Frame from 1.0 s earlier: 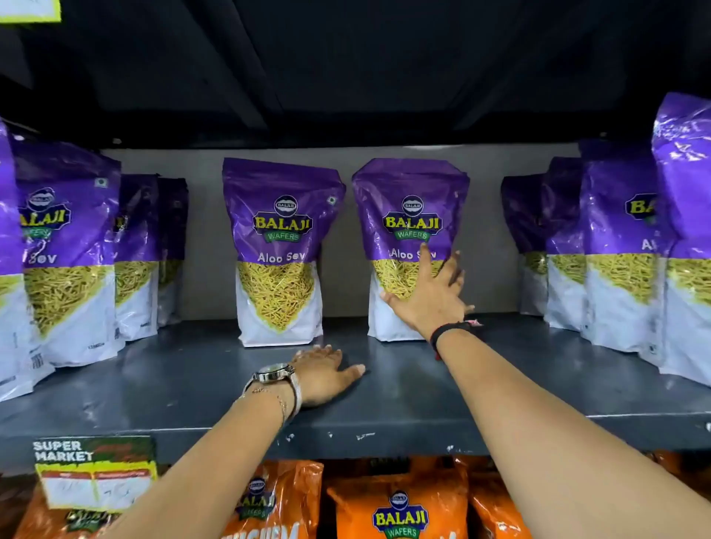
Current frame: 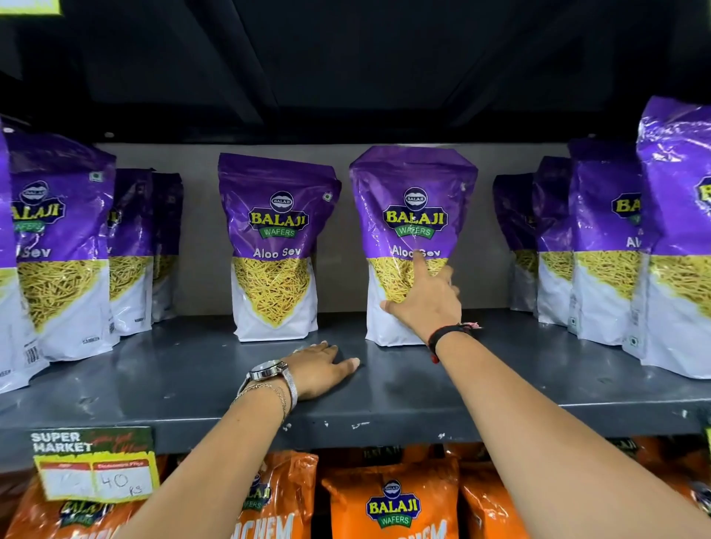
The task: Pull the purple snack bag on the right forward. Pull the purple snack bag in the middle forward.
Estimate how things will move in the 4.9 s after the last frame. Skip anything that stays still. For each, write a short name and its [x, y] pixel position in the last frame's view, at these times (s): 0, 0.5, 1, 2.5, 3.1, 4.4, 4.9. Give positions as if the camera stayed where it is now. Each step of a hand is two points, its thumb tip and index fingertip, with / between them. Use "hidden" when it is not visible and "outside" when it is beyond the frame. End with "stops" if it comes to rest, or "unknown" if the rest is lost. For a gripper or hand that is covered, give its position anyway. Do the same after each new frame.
purple Balaji Aloo Sev bag: [412, 246] [422, 247] [439, 248] [422, 251] stops
purple Balaji Aloo Sev bag: [277, 248] [277, 248] [277, 248] [264, 250] [272, 248] [243, 251] [225, 254]
left hand: [359, 360]/[338, 342] [360, 360]/[337, 342] [360, 359]/[338, 343] [192, 356]/[191, 353] [194, 355]/[191, 347] [194, 359]/[189, 360] unknown
right hand: [384, 302]/[418, 251] [388, 311]/[429, 250] [396, 319]/[447, 248] [230, 295]/[275, 238] [239, 301]/[278, 248] [196, 324]/[251, 247] [165, 339]/[233, 245]

